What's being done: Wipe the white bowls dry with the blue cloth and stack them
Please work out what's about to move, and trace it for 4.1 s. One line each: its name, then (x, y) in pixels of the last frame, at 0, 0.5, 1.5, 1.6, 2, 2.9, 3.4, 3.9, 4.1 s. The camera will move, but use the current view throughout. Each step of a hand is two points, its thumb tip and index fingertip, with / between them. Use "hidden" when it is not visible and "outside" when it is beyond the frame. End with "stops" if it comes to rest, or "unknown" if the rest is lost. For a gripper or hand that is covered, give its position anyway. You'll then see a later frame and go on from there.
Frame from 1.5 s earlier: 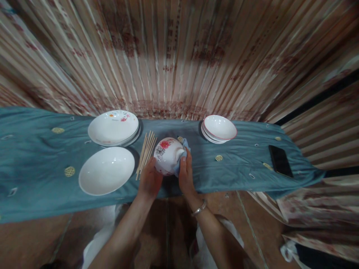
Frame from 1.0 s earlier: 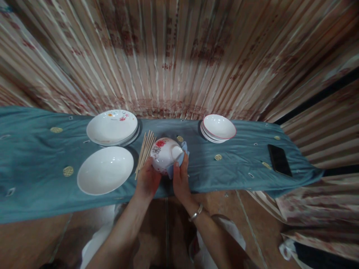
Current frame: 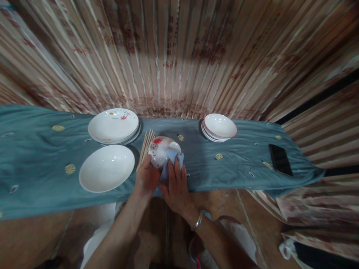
white bowl with red flower pattern: (163, 152) (166, 152) (165, 152) (165, 152) (166, 153) (167, 153) (167, 153) (173, 152) (182, 154)
blue cloth: (172, 160) (177, 158) (181, 157) (181, 157) (179, 158) (181, 153) (184, 155) (191, 171) (194, 179)
left hand: (151, 152)/(158, 143) (156, 153)/(160, 148) (154, 152)/(160, 145) (155, 152)/(160, 145) (155, 152)/(160, 146) (157, 153)/(162, 149) (158, 152)/(163, 147) (170, 158)/(170, 154) (179, 165)/(179, 160)
right hand: (160, 183)/(169, 162) (170, 174)/(175, 153) (177, 172)/(179, 154) (177, 172)/(179, 155) (177, 176)/(177, 157) (173, 169)/(179, 150) (178, 168)/(180, 155) (195, 165)/(188, 162) (197, 163)/(191, 161)

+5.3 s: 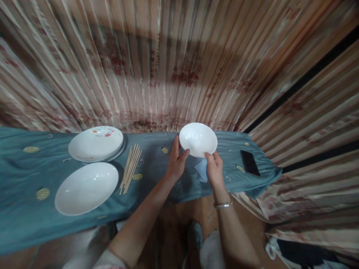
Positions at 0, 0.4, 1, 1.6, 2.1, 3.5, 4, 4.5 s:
plain white bowl: (87, 188) (87, 188) (87, 188) (87, 188) (87, 188) (147, 169) (155, 173) (156, 174)
blue cloth: (202, 170) (202, 161) (199, 159) (169, 176) (125, 210) (171, 189) (157, 169) (159, 173)
left hand: (190, 150)/(181, 136) (193, 141)/(191, 130) (190, 141)/(189, 130) (160, 157)/(151, 143) (48, 175)/(37, 168) (138, 173)/(135, 162) (150, 177)/(144, 165) (150, 176)/(145, 165)
right hand: (205, 153)/(203, 146) (207, 147)/(208, 140) (203, 145)/(210, 141) (170, 162)/(166, 162) (118, 191)/(121, 178) (168, 172)/(166, 168) (162, 178)/(157, 167) (167, 179)/(159, 175)

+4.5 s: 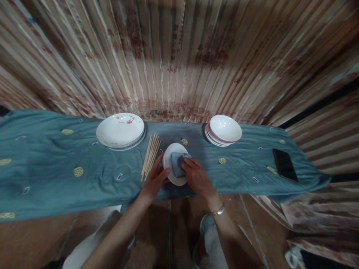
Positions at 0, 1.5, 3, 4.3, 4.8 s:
blue cloth: (178, 163) (181, 149) (170, 158) (173, 170) (174, 151)
right hand: (187, 170)/(178, 166) (179, 163)/(176, 152) (174, 172)/(165, 161) (176, 171)/(167, 172) (176, 162)/(169, 151)

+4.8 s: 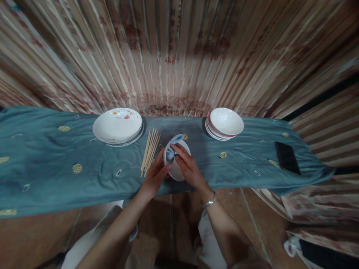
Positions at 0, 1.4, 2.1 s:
blue cloth: (173, 146) (177, 166) (173, 170)
left hand: (171, 164)/(164, 149) (172, 162)/(165, 148) (161, 158)/(166, 149)
right hand: (175, 157)/(168, 146) (184, 171)/(176, 171) (168, 170)/(166, 164)

